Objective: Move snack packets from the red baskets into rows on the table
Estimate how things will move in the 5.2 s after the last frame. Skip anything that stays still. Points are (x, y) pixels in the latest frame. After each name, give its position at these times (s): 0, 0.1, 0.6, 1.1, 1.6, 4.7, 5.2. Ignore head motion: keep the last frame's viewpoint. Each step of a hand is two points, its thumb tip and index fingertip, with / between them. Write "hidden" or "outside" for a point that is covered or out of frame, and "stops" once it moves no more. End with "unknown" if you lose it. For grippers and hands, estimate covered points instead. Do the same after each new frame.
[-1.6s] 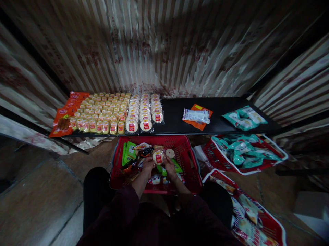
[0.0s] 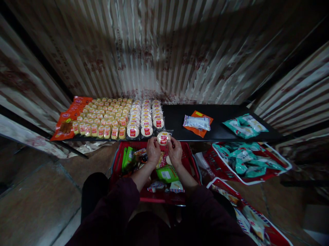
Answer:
round white cake packet with red label: (163, 139) (163, 136) (162, 128) (161, 127) stops
left hand: (156, 143)/(158, 140) (155, 141)/(158, 136) (158, 137)/(159, 128) (160, 138)/(160, 130) (161, 138)/(163, 129) (155, 173)/(152, 173) (151, 166)/(150, 163)
right hand: (169, 141)/(169, 138) (169, 137)/(169, 135) (168, 128)/(167, 127) (166, 128)/(165, 126) (164, 128)/(164, 127) unknown

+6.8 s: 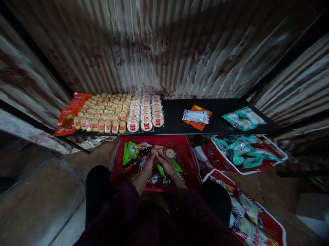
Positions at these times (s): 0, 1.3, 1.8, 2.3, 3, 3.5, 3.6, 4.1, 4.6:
round white cake packet with red label: (155, 153) (153, 155) (157, 155) (159, 150) (161, 129) (161, 124) stops
left hand: (155, 153)/(156, 153) (152, 156)/(153, 156) (158, 158)/(155, 156) (155, 152)/(155, 148) (156, 135)/(156, 130) (158, 132)/(156, 124) (158, 133)/(156, 124) (158, 135)/(159, 127) (157, 136)/(161, 127)
right hand: (157, 156)/(156, 152) (154, 161)/(154, 157) (161, 160)/(160, 156) (163, 150)/(163, 148) (166, 130)/(166, 128) (163, 124)/(165, 123) stops

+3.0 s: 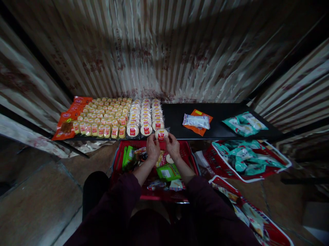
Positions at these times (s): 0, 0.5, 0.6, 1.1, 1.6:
right hand: (166, 136)/(166, 133) (163, 129)/(165, 127) stops

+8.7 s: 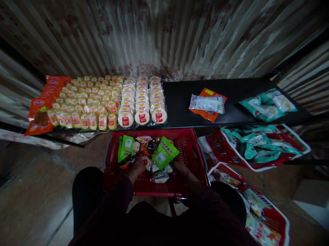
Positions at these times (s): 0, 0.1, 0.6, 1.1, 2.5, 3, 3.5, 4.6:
round white cake packet with red label: (146, 163) (147, 163) (147, 166) (144, 163) (150, 162) (150, 157) (149, 165) (155, 156)
left hand: (146, 166)/(143, 155) (146, 167)/(144, 156) (145, 173)/(147, 165) (141, 162)/(143, 160) (150, 163)/(148, 163) (148, 158)/(146, 157) (148, 163)/(148, 160) (148, 155)/(148, 149)
right hand: (166, 159)/(167, 158) (166, 160)/(167, 158) (167, 160)/(167, 158) (169, 157)/(168, 157) (153, 159)/(153, 158) (154, 154)/(154, 153) (152, 157)/(153, 149) (159, 156)/(156, 153)

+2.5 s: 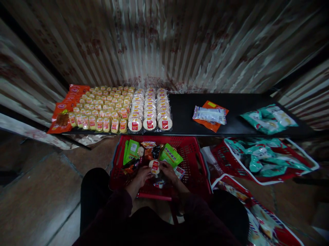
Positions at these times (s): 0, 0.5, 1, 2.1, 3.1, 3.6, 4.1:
round white cake packet with red label: (155, 167) (155, 162) (153, 169) (160, 162) (180, 141) (186, 125) (184, 108)
left hand: (154, 168)/(152, 168) (153, 163)/(151, 161) (152, 168)/(153, 164) (153, 160)/(153, 154) (172, 147)/(174, 137) (185, 135)/(183, 122) (189, 116)/(183, 108)
right hand: (158, 164)/(158, 163) (159, 158)/(158, 158) (157, 162)/(158, 154) (163, 161)/(161, 159) (184, 141)/(182, 139) (192, 126)/(190, 123) unknown

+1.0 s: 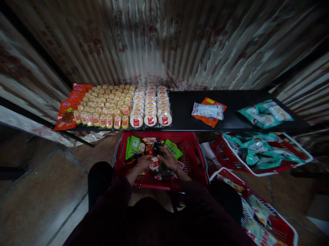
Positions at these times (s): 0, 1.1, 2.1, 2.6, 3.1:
round white cake packet with red label: (154, 163) (160, 156) (179, 136) (185, 120) (183, 104)
left hand: (153, 162)/(154, 159) (154, 154)/(154, 149) (172, 142)/(173, 132) (184, 130)/(182, 117) (188, 112)/(182, 104)
right hand: (158, 156)/(159, 149) (164, 155)/(162, 154) (183, 136)/(181, 134) (190, 121)/(189, 119) unknown

